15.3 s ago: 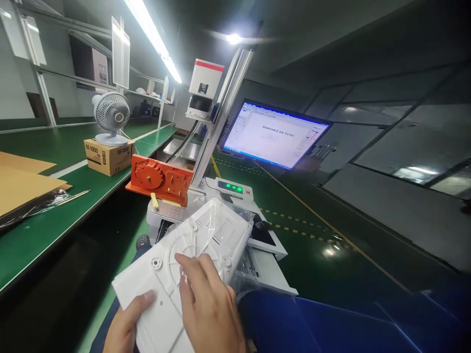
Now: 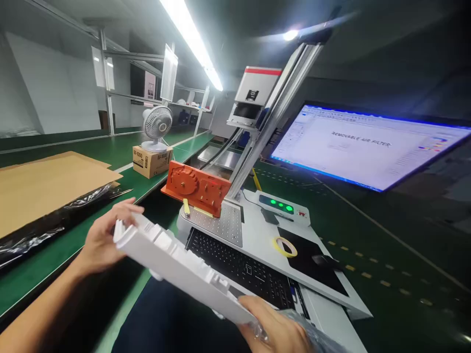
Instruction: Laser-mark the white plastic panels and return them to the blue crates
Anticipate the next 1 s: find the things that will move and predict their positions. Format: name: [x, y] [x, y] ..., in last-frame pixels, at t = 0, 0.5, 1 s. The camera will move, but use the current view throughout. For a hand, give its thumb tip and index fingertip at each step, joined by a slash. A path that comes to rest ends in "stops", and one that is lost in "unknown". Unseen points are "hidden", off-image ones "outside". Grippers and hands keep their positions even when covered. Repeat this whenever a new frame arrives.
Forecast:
white plastic panel with grille: [184, 270] [195, 235] [206, 195]
clear plastic bag: [279, 299] [280, 291] [266, 247]
left hand: [146, 239]/[136, 228] [136, 217]/[125, 207] [170, 183]/[162, 177]

